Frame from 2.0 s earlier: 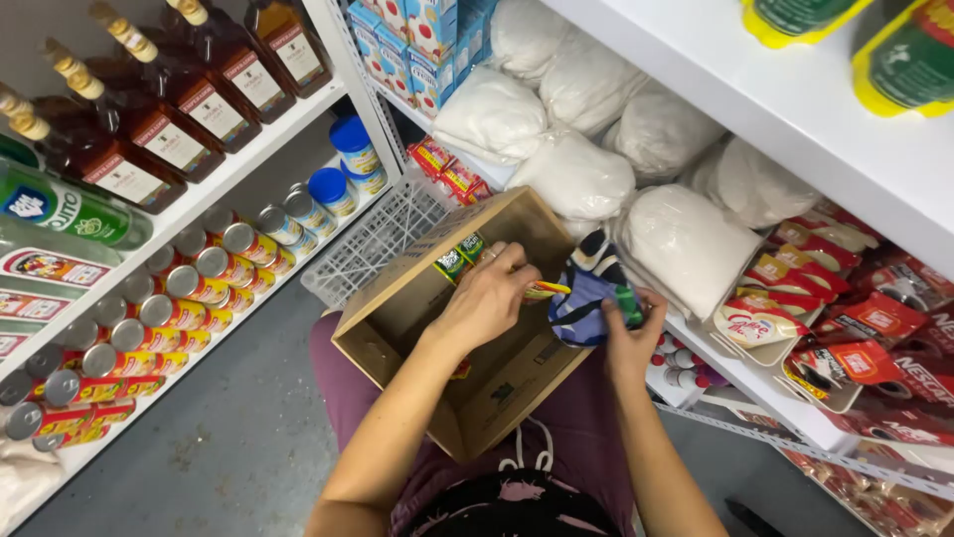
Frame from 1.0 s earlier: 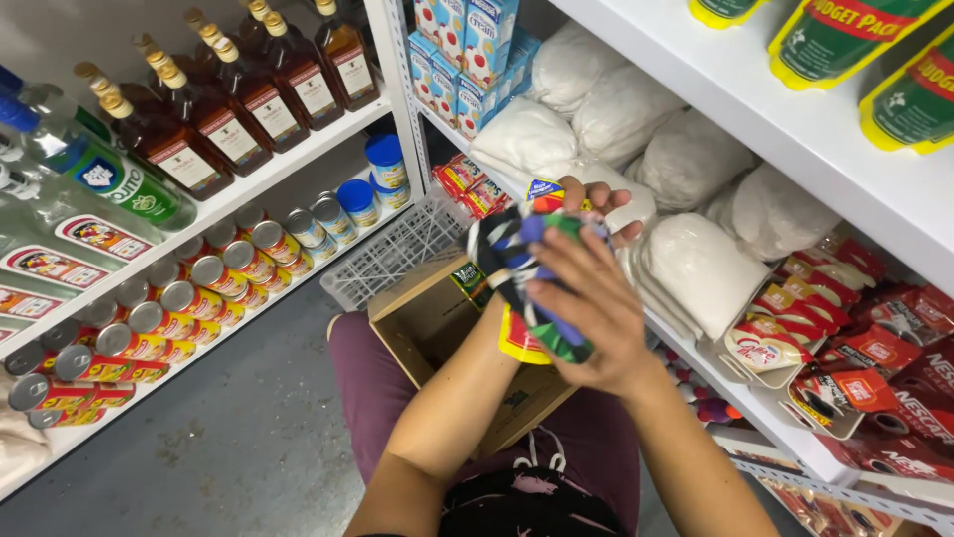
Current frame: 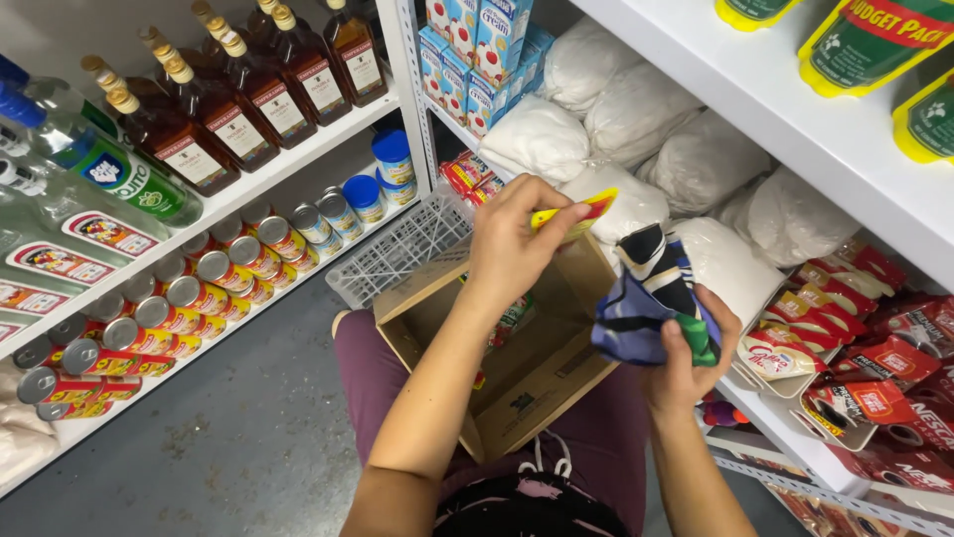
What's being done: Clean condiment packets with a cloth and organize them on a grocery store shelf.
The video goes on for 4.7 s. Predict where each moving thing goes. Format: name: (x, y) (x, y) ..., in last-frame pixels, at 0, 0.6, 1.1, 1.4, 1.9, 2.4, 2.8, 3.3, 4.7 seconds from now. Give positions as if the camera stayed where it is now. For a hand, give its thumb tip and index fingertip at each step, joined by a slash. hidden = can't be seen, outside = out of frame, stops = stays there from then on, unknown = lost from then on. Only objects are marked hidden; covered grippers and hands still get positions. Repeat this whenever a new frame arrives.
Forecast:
blue patterned cloth: (653, 303) (575, 324) (537, 333) (638, 284) (709, 245) (796, 300) stops
red and yellow soy sauce pouch: (575, 213) (575, 261) (565, 243) (585, 207) (632, 283) (592, 299) (605, 281) (639, 256) outside
left hand: (582, 208)/(563, 208) (587, 213)/(571, 226) (571, 177)/(557, 192) (598, 201)/(580, 209) (638, 263)/(628, 251) (597, 244)/(606, 254) (571, 220)/(638, 208) (628, 233)/(633, 231) (923, 237)/(936, 227)
right hand: (676, 325)/(705, 290) (576, 369)/(573, 350) (549, 365)/(525, 336) (643, 277)/(665, 247) (719, 245)/(746, 216) (627, 262)/(627, 245) (639, 268)/(643, 264) (698, 251)/(710, 253) outside

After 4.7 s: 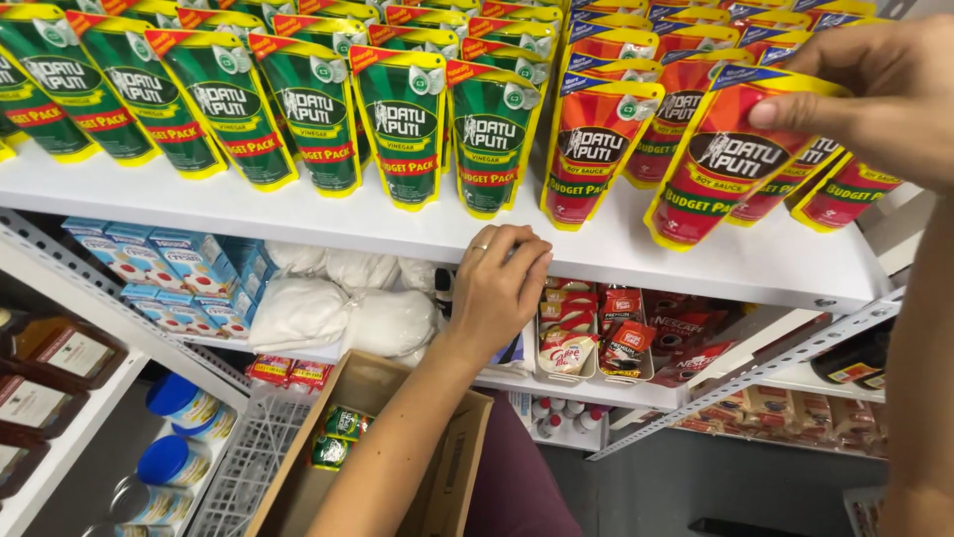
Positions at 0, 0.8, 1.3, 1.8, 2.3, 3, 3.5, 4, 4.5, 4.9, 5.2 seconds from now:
blue patterned cloth: (507, 346) (507, 346) (507, 346) (507, 346) (507, 346) (465, 327) (363, 450) (404, 458) (412, 459) (425, 451) (420, 442)
red and yellow soy sauce pouch: (726, 161) (689, 147) (686, 148) (678, 163) (678, 163) hidden hidden hidden hidden hidden hidden
red and yellow soy sauce pouch: hidden hidden hidden hidden hidden hidden hidden hidden hidden (408, 446) (383, 465)
left hand: (545, 257)/(546, 248) (543, 263)/(544, 251) (544, 266)/(547, 251) (540, 269)/(546, 252) (444, 354)/(454, 336) (414, 402)/(421, 392) (403, 457)/(400, 449) (410, 510)/(384, 498) (414, 506)/(385, 493) (396, 451)/(386, 454) (375, 444)/(373, 436)
right hand: (758, 115)/(773, 113) (707, 109)/(732, 111) (708, 105)/(720, 91) (657, 125)/(651, 117) (494, 314)/(479, 299) (509, 318)/(494, 279) (410, 445)/(394, 426) (434, 443)/(432, 418) (440, 447)/(434, 412) (452, 437)/(449, 408) (449, 425)/(448, 402)

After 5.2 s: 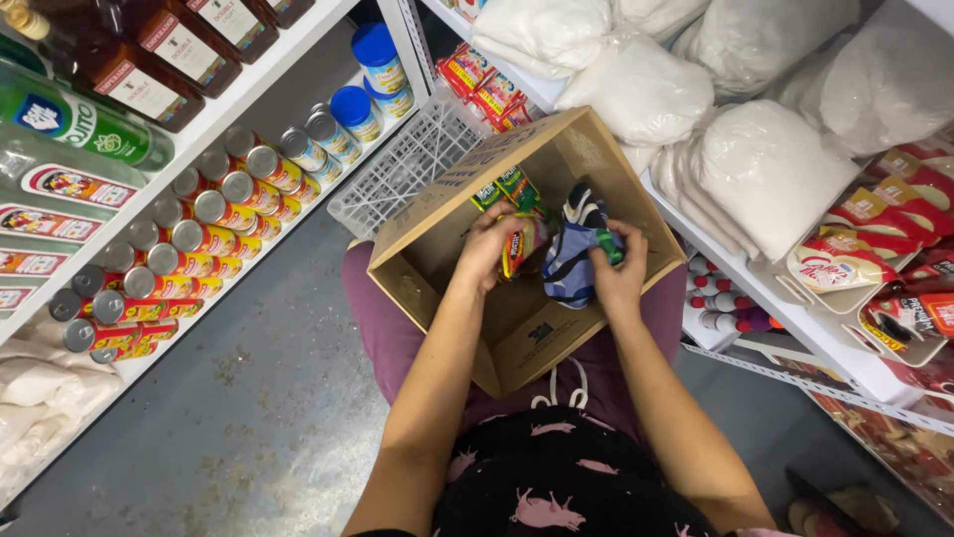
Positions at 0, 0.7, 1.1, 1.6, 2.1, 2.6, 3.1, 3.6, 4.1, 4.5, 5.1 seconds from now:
blue patterned cloth: (578, 248) (581, 220) (544, 250) (596, 267) (600, 252) (545, 215) (482, 284) (484, 316) (796, 148) (785, 147) (805, 165)
red and yellow soy sauce pouch: (517, 245) (539, 246) (523, 252) (559, 253) (561, 245) (517, 262) (512, 240) (512, 243) (523, 248) (525, 249) (560, 242)
left hand: (520, 222)/(521, 213) (530, 229)/(530, 225) (529, 214)/(519, 217) (512, 235)/(513, 236) (521, 200)/(530, 212) (483, 194)/(544, 173) (473, 199)/(535, 180) (479, 188)/(529, 177) (503, 192)/(543, 180) (522, 202)/(543, 191) (521, 204)/(530, 199)
right hand: (596, 249)/(611, 226) (573, 219)/(598, 190) (547, 238)/(551, 212) (630, 223)/(622, 205) (639, 242)/(630, 211) (543, 247)/(550, 207) (479, 328)/(473, 295) (504, 335)/(490, 307) (836, 139)/(876, 106) (816, 137)/(828, 120) (550, 273)/(577, 208)

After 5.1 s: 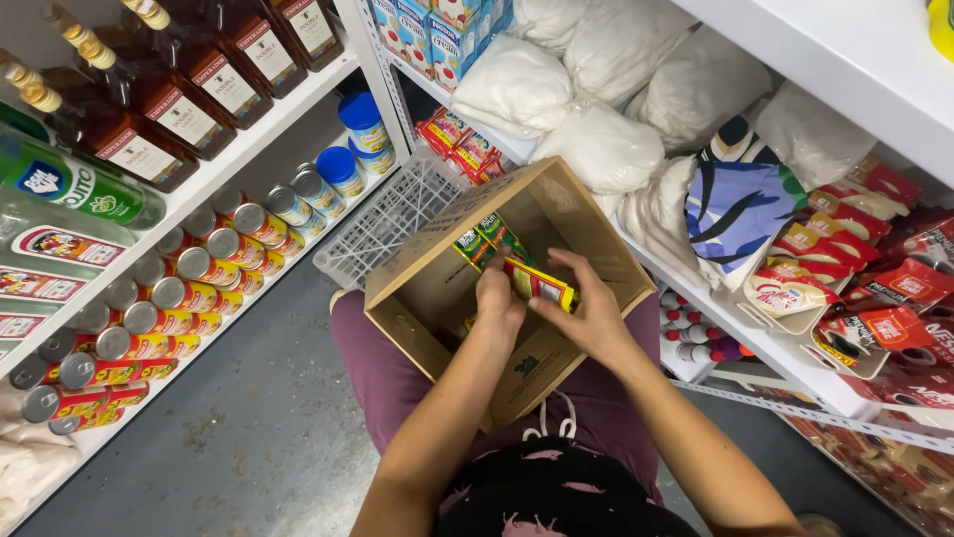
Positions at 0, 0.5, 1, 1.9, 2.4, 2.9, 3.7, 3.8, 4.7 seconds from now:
red and yellow soy sauce pouch: (540, 283) (551, 273) (543, 265) (546, 249) (557, 254) (560, 282) (561, 287) (562, 287) (561, 274)
left hand: (501, 251)/(509, 246) (499, 254)/(521, 260) (480, 250)/(500, 256) (508, 220)/(517, 211) (512, 222)/(511, 220) (546, 247)/(554, 228) (549, 249)/(568, 233) (551, 248)/(569, 234) (551, 243)/(559, 233)
right hand: (532, 309)/(552, 249) (545, 284)/(562, 248) (567, 269)/(587, 256) (593, 273)/(593, 271) (610, 269)/(607, 268) (586, 283)/(581, 284) (580, 283)/(575, 285) (580, 281)/(575, 283) (570, 285)/(584, 280)

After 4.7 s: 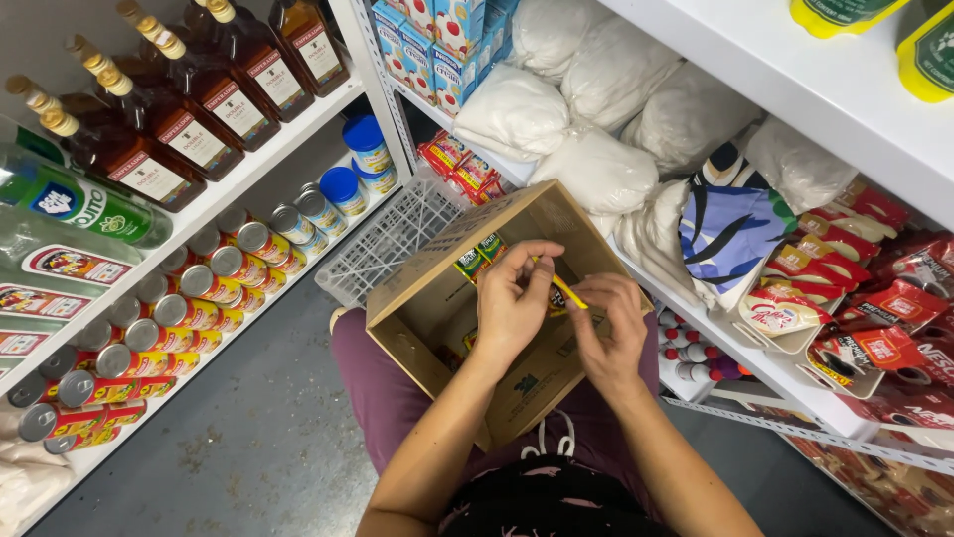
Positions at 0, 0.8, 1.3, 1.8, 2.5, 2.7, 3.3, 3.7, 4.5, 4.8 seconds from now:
blue patterned cloth: (733, 224) (733, 224) (733, 224) (733, 224) (733, 224) (733, 224) (733, 224) (733, 224) (701, 224) (678, 234)
red and yellow soy sauce pouch: (559, 289) (582, 295) (631, 286) (953, 246) outside outside outside outside outside hidden
left hand: (548, 259)/(556, 249) (566, 275)/(569, 285) (623, 273)/(619, 281) (893, 169)/(904, 176) outside outside outside (839, 319)/(890, 303) (599, 318)/(618, 310) (593, 316)/(609, 311)
right hand: (568, 300)/(581, 295) (625, 289)/(630, 291) (639, 291)/(641, 282) outside outside outside outside outside (716, 234)/(768, 198) (697, 241)/(749, 192)

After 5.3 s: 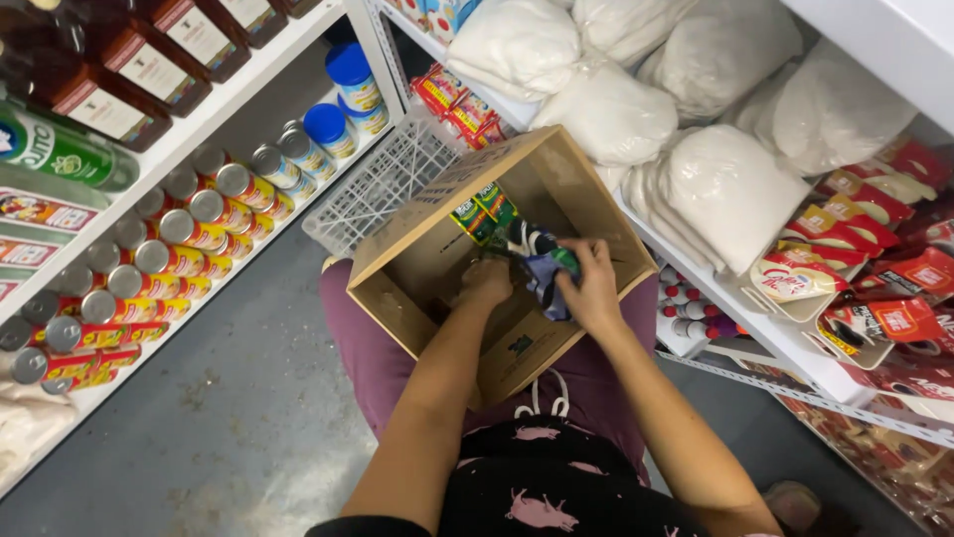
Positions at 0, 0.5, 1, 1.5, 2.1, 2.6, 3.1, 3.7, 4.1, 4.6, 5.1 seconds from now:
blue patterned cloth: (543, 268) (542, 282) (543, 286) (615, 241) (671, 217) (500, 301) (501, 349) (576, 298) (538, 331) (559, 337) (502, 261)
red and yellow soy sauce pouch: hidden hidden hidden (555, 218) (512, 262) (523, 216) (499, 228) (521, 257) (540, 283) (478, 288) (534, 301)
left hand: (508, 276)/(505, 259) (509, 307)/(504, 291) (512, 282)/(510, 275) (540, 228)/(542, 225) (502, 167)/(528, 187) (507, 183)/(535, 184) (486, 156)/(509, 163) (595, 237)/(621, 198) (586, 200)/(599, 189) (461, 242)/(469, 245) (505, 175)/(532, 177)
right hand: (562, 274)/(563, 241) (556, 282)/(548, 265) (554, 284)/(551, 264) (635, 251)/(668, 234) (661, 241)/(723, 229) (520, 342)/(498, 319) (536, 377)/(521, 345) (599, 261)/(580, 246) (569, 286)/(554, 263) (563, 306)/(563, 268) (523, 320)/(510, 286)

